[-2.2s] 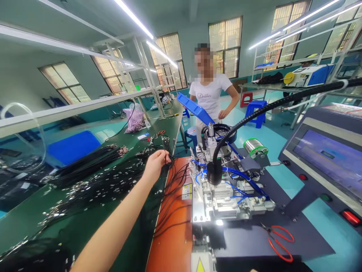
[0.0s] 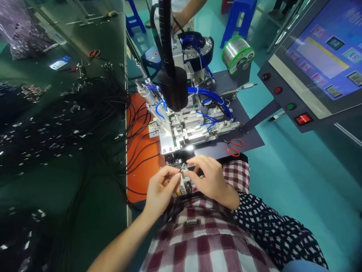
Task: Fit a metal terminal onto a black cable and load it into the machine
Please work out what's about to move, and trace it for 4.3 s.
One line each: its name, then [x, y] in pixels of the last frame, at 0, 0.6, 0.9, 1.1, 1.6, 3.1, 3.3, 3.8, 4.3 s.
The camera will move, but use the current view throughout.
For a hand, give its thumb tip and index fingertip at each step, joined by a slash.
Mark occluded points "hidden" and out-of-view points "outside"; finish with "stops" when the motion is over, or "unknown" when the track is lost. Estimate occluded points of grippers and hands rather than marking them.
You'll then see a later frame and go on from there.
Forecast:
right hand: [186, 169]/[187, 165] [186, 162]/[187, 174] [184, 170]/[185, 169] [183, 167]/[186, 174] [184, 171]/[184, 170] [184, 171]/[185, 174] [182, 167]/[186, 175] [188, 168]/[186, 169] [184, 171]/[185, 172]

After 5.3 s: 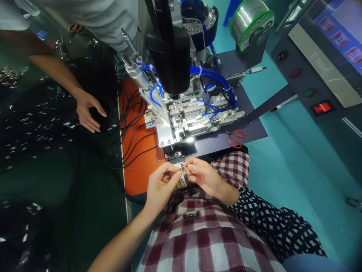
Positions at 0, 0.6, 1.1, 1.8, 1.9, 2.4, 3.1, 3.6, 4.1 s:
left hand: [182, 171]/[179, 175] [182, 172]/[178, 174] [181, 171]/[178, 170] [178, 166]/[178, 169] [179, 166]/[179, 168] [179, 166]/[177, 167] stops
right hand: [187, 168]/[186, 168] [183, 168]/[183, 169] [181, 171]/[184, 175] [180, 169]/[183, 173] [182, 170]/[183, 173] [180, 169]/[181, 171] [180, 164]/[182, 165] stops

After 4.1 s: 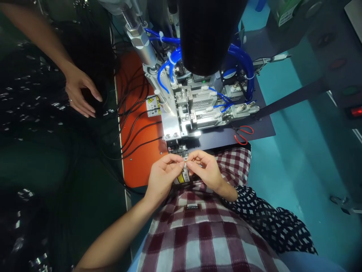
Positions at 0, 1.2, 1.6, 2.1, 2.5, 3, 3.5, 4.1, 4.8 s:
left hand: [185, 162]/[183, 162] [187, 164]/[186, 164] [186, 166]/[187, 164] [189, 167]/[189, 167] [185, 162]/[183, 163] [183, 162]/[181, 162] [183, 161]/[181, 161] [184, 162]/[182, 162] [186, 166]/[187, 161]
right hand: [185, 162]/[188, 163] [193, 162]/[192, 162] [192, 163]/[192, 167] [189, 161]/[191, 164] [188, 163]/[189, 164] stops

